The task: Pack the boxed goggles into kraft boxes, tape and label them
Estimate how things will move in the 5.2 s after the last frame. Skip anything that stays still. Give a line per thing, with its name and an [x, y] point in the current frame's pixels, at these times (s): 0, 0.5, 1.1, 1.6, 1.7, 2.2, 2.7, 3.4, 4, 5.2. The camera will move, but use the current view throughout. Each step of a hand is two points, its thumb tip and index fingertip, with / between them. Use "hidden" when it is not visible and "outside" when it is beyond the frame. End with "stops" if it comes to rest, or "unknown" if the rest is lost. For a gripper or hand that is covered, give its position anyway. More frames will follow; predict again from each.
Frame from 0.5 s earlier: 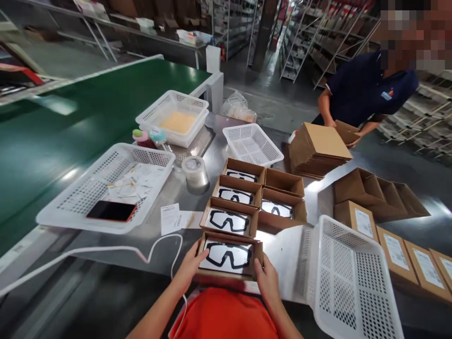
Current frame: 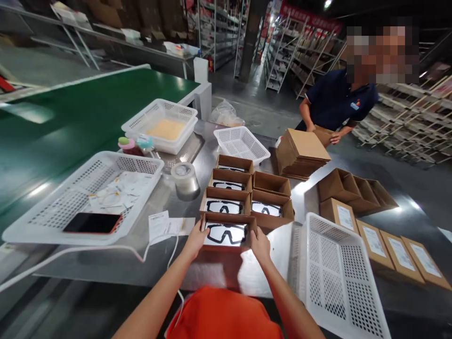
kraft box with goggles: [270, 209] [271, 212] [275, 270] [227, 264] [225, 264] [225, 266] [225, 268] [226, 270] [225, 267] [223, 266]
kraft box with goggles: [227, 234] [226, 231] [225, 227] [230, 221] stops
kraft box with goggles: [225, 205] [229, 197] stops
right hand: [253, 231]/[251, 230] [275, 223]/[271, 220] [284, 290]/[276, 292] [229, 285]/[228, 286] [229, 281]/[225, 278] [255, 268]/[248, 246] [247, 270]/[248, 249] [247, 264]/[249, 264] [245, 260]/[250, 246] [239, 261]/[246, 246]

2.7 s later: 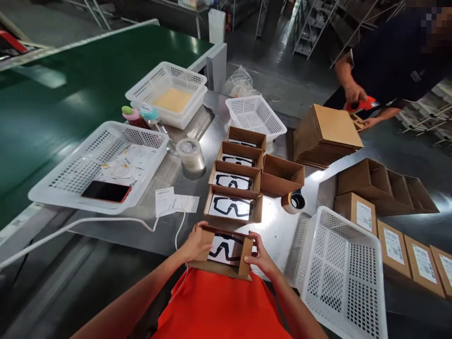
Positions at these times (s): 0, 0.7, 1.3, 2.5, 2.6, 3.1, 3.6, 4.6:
kraft box with goggles: [223, 250] [224, 254] [223, 251] [222, 250] [223, 250] [224, 250] [223, 250] [213, 255]
yellow tape dispenser: [294, 201] [294, 201] [294, 201] [294, 201] [294, 201] [294, 199] [284, 255] [241, 248]
left hand: [211, 244]/[208, 225] [205, 269]/[208, 248] [209, 242]/[201, 224] [205, 240]/[198, 226] [205, 240]/[198, 227] [205, 238]/[200, 230] [205, 239]/[200, 230] [206, 236]/[206, 248]
right hand: [245, 258]/[249, 236] [246, 252]/[248, 251] [244, 249]/[252, 233] [238, 248]/[247, 233] [238, 249]/[245, 233] [285, 195]/[288, 195] [301, 259]/[291, 258] [248, 248]/[255, 258]

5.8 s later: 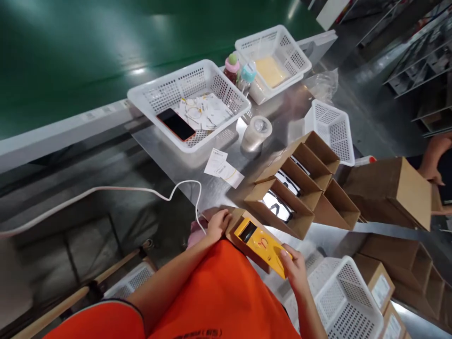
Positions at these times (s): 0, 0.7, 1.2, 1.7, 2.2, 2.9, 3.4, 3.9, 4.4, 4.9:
kraft box with goggles: [244, 240] [246, 239] [248, 240] [247, 240] [224, 218] [224, 218] [298, 287] [300, 283] [299, 275] [299, 275]
kraft box with goggles: [279, 208] [279, 208] [279, 208] [279, 208] [279, 208] [279, 208] [279, 208] [279, 208] [253, 236] [255, 238]
yellow tape dispenser: [261, 246] [263, 247] [271, 259] [312, 294] [281, 274] [270, 260] outside outside [341, 284] [336, 287]
left hand: [230, 214]/[230, 220] [229, 235]/[233, 213] [234, 252]/[234, 201] [232, 248]/[248, 215] [225, 243]/[253, 219] [232, 247]/[254, 226] [293, 302]/[303, 252] [297, 276]/[302, 269] [246, 251]/[245, 253] [245, 215]/[244, 204]
right hand: [280, 247]/[282, 263] [280, 249]/[282, 263] [280, 251]/[281, 263] [309, 290]/[313, 299] [277, 270]/[275, 274] [262, 252]/[262, 257] outside outside [318, 280]/[313, 276] [308, 275]/[319, 274]

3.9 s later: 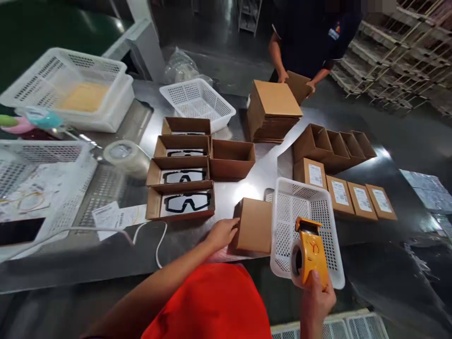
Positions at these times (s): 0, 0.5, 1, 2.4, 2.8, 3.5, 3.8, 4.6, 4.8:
kraft box with goggles: [252, 227] [246, 217] stops
kraft box with goggles: [182, 202] [175, 240] [174, 241] [177, 240] [161, 243] [178, 241] [174, 242] [151, 256] [153, 256]
yellow tape dispenser: [309, 254] [238, 208] [245, 211] [239, 213] [239, 213] [242, 207] [224, 216] [145, 256] [132, 260]
left hand: [236, 228]/[241, 218] [168, 260]/[175, 260] [123, 241]/[139, 227] [159, 241]/[155, 227] [131, 244]/[134, 227] [153, 239]/[149, 223] [154, 239]/[150, 223] [136, 239]/[138, 251] [124, 241]/[125, 249]
right hand: [312, 267]/[311, 265] [236, 220]/[244, 216] [237, 220]/[250, 209] unknown

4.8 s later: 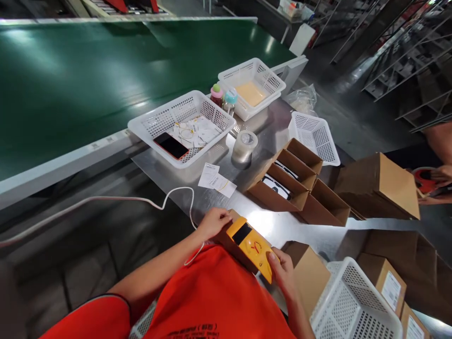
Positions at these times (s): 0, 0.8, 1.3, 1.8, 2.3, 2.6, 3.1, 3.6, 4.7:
kraft box with goggles: [236, 243] [233, 239] [233, 241] [234, 238] [225, 229] [217, 224] [207, 216] [210, 222] hidden
yellow tape dispenser: [251, 248] [236, 234] [238, 234] [239, 235] [273, 263] [260, 255] [270, 268] [254, 246] [346, 305]
left hand: [229, 216]/[226, 222] [221, 215]/[219, 220] [216, 235]/[222, 214] [220, 248]/[235, 206] [203, 231]/[222, 204] [199, 233]/[226, 204] [216, 242]/[238, 221] [223, 246]/[243, 221] unknown
right hand: [269, 251]/[272, 266] [253, 235]/[258, 252] [254, 236]/[258, 252] [254, 236]/[260, 252] [275, 264]/[281, 276] [263, 255]/[268, 265] [270, 266]/[276, 278] [257, 239]/[261, 247] [326, 315]/[328, 309]

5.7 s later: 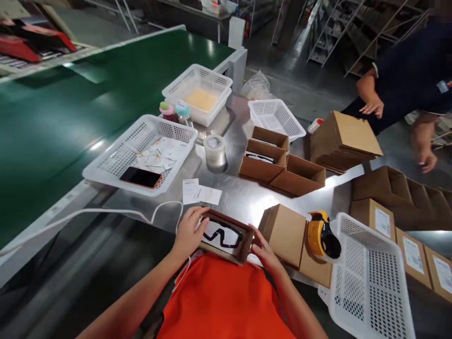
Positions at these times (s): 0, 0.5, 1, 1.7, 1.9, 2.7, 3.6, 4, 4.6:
kraft box with goggles: [225, 236] [217, 234] [217, 236] [218, 235] [216, 235] [219, 235] [208, 232] [205, 232] [199, 230]
yellow tape dispenser: [323, 236] [323, 236] [323, 236] [323, 236] [323, 236] [305, 230] [223, 232] [215, 233] [217, 230]
left hand: [203, 217]/[207, 208] [203, 223]/[205, 208] [199, 233]/[203, 226] [202, 249]/[211, 225] [198, 246]/[212, 228] [199, 246]/[214, 231] [203, 215]/[209, 226] [198, 214]/[197, 227] [185, 214]/[184, 224]
right hand: [251, 243]/[248, 225] [232, 237]/[242, 218] [234, 237]/[241, 234] [236, 232]/[244, 221] [235, 232]/[243, 220] [300, 238]/[305, 239] [236, 229]/[245, 241] [227, 229]/[239, 240] [222, 224]/[231, 235]

